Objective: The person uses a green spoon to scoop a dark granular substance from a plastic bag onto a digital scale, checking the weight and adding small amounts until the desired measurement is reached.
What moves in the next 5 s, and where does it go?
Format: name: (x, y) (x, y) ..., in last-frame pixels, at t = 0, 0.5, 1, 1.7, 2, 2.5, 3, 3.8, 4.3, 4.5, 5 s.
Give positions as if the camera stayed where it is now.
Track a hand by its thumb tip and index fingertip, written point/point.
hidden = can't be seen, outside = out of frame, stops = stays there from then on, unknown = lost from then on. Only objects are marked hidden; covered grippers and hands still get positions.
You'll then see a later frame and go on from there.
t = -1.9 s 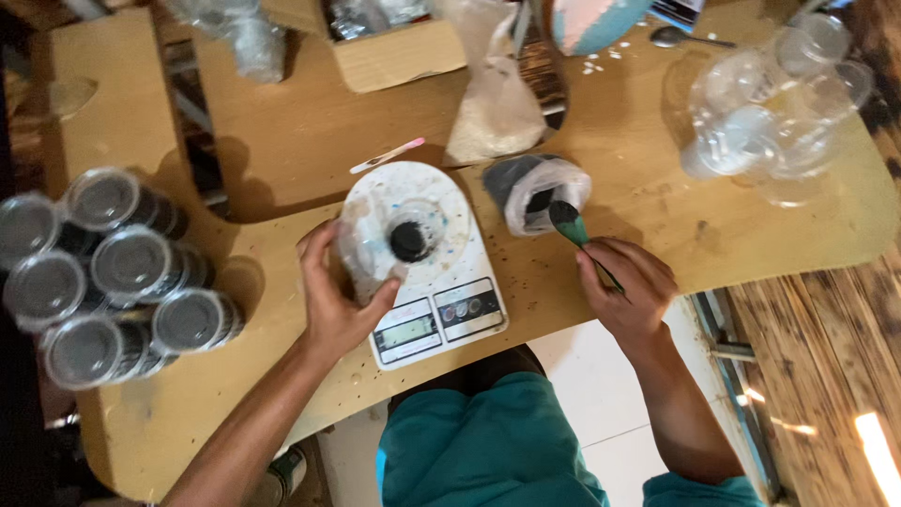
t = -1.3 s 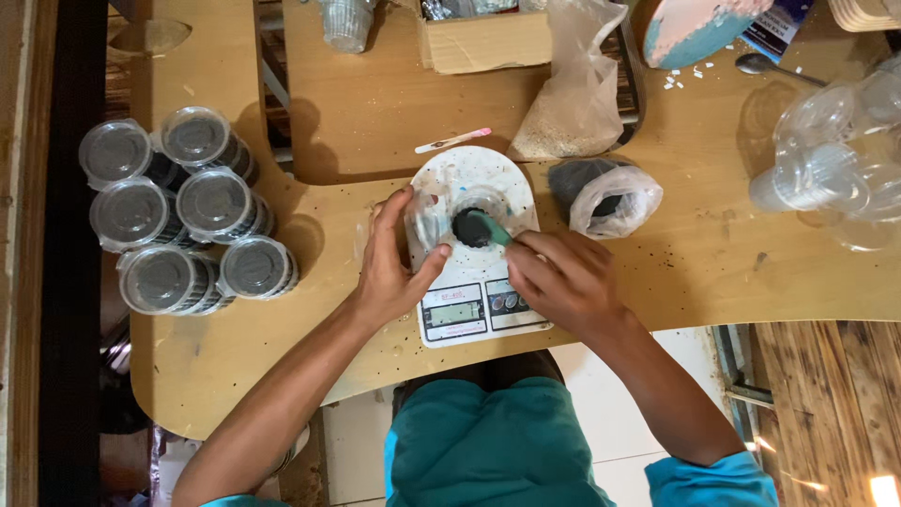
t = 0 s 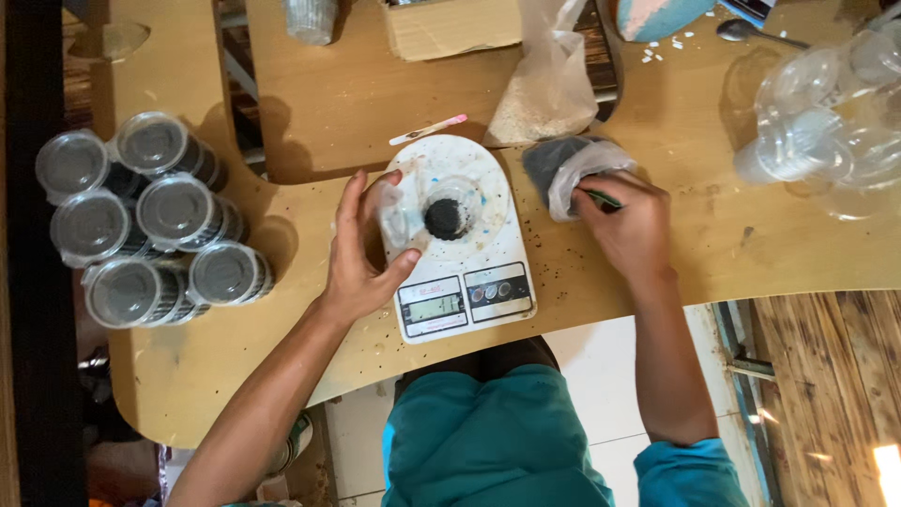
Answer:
green plastic spoon: (600, 199) (593, 204) (595, 207) (605, 204) (617, 212) (593, 235) (473, 227) (655, 225) (601, 194) (601, 191) (598, 201)
right hand: (578, 192)/(577, 186) (578, 190)/(575, 188) (574, 191)/(570, 190) (590, 195)/(589, 195) (606, 209)/(605, 211) (585, 237)/(585, 239) (478, 226)/(471, 233) (644, 215)/(644, 215) (590, 190)/(593, 191) (589, 186)/(589, 187) (584, 183)/(584, 181)

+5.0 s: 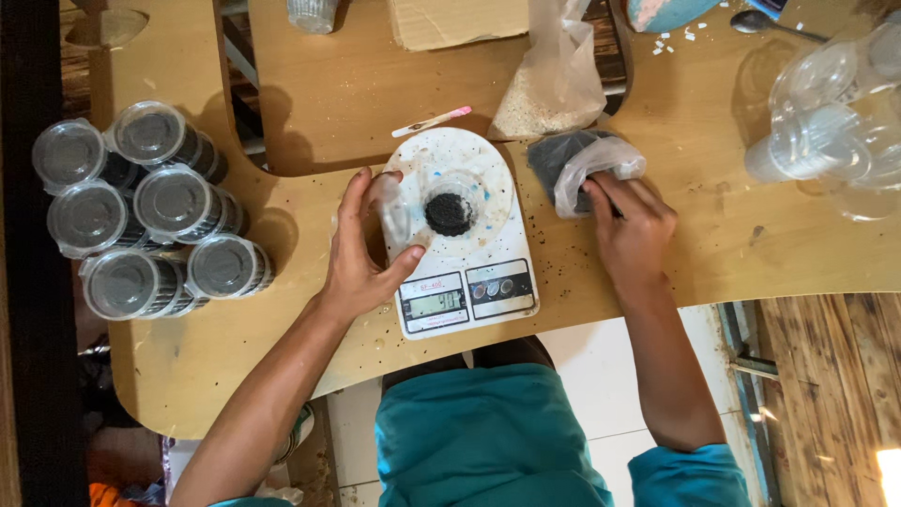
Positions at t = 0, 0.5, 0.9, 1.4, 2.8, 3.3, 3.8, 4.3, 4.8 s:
green plastic spoon: (602, 200) (607, 201) (616, 213) (598, 243) (637, 223) (615, 195) (607, 202) (604, 189) (627, 214)
right hand: (589, 181)/(588, 179) (594, 197)/(593, 197) (610, 217)/(608, 217) (594, 248)/(595, 248) (637, 217)/(630, 223) (600, 190)/(598, 190) (593, 184)/(592, 182) (598, 188)/(595, 187) (621, 224)/(621, 220)

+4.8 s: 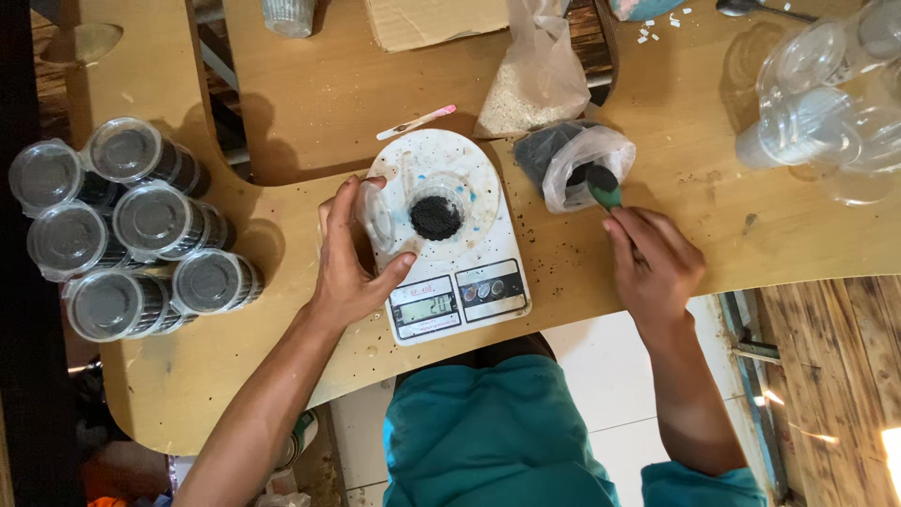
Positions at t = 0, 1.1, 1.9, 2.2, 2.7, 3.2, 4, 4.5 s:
green plastic spoon: (615, 208) (481, 218) (603, 212) (594, 192) (592, 192) (595, 180) (630, 208) (535, 222)
right hand: (609, 219)/(609, 214) (491, 233)/(480, 234) (606, 218)/(599, 213) (586, 192)/(584, 189) (586, 176)/(580, 172) (596, 181)/(592, 177) (633, 215)/(629, 210) (532, 228)/(531, 226)

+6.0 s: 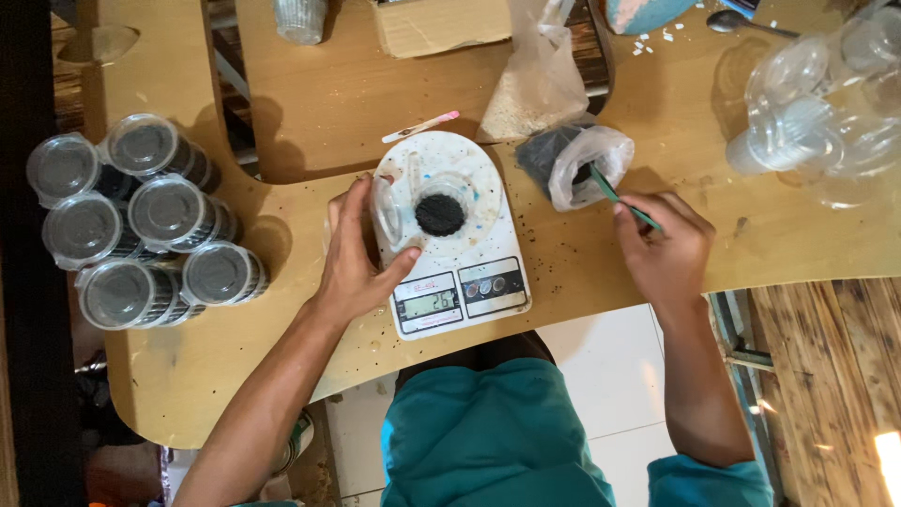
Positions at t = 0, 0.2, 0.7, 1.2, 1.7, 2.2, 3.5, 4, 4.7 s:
green plastic spoon: (619, 201) (596, 186) (576, 161) (580, 157) (578, 161) (590, 164) (579, 206) (559, 224) (565, 211)
plastic bag of dark granules: (576, 165) (576, 165) (575, 162) (570, 168) (570, 171) (582, 164) (549, 186) stops
right hand: (622, 203)/(619, 199) (601, 191)/(598, 185) (585, 170)/(644, 127) (588, 167)/(602, 146) (592, 173)/(596, 158) (608, 166)/(657, 131) (580, 209)/(589, 205) (571, 230)/(560, 224) (559, 215)/(553, 209)

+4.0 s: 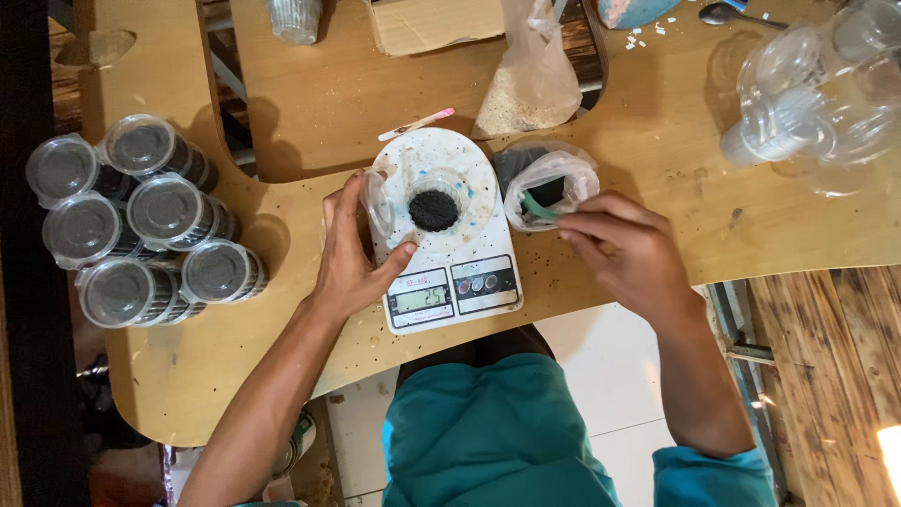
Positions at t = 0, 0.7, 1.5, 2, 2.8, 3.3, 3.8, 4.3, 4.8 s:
green plastic spoon: (555, 217) (560, 204) (560, 208) (579, 215) (477, 228) (535, 225) (594, 205) (564, 207) (568, 187)
right hand: (567, 223)/(555, 217) (555, 208)/(549, 202) (547, 206)/(543, 199) (566, 213)/(567, 211) (481, 228)/(470, 224) (524, 217)/(521, 211) (597, 199)/(597, 195) (560, 189)/(554, 180) (565, 180)/(552, 183)

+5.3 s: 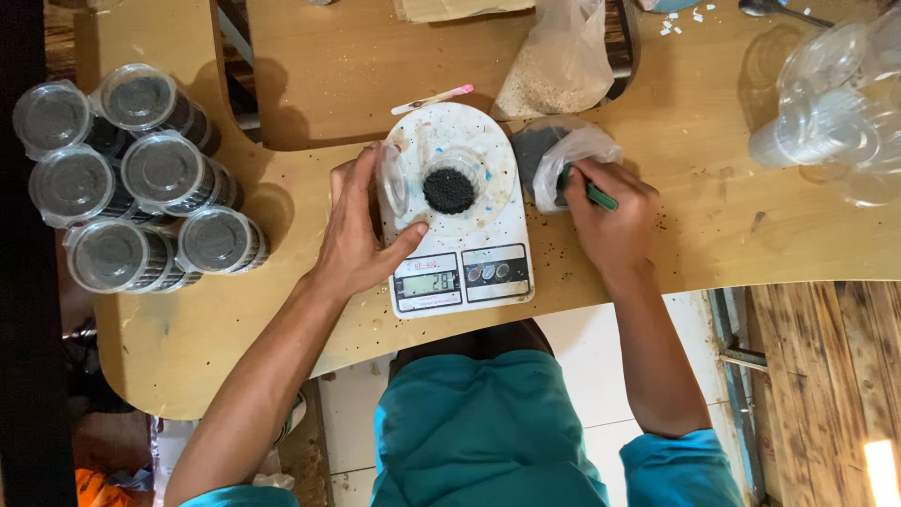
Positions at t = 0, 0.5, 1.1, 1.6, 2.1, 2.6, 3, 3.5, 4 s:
green plastic spoon: (587, 189) (610, 182) (637, 195) (499, 179) (594, 178) (611, 201) (588, 184) (596, 184) (599, 176)
right hand: (579, 166)/(570, 158) (591, 171)/(584, 158) (619, 176)/(616, 162) (481, 162)/(478, 150) (577, 156)/(576, 148) (606, 174)/(602, 171) (579, 156)/(578, 165) (577, 161)/(573, 165) (580, 165)/(569, 169)

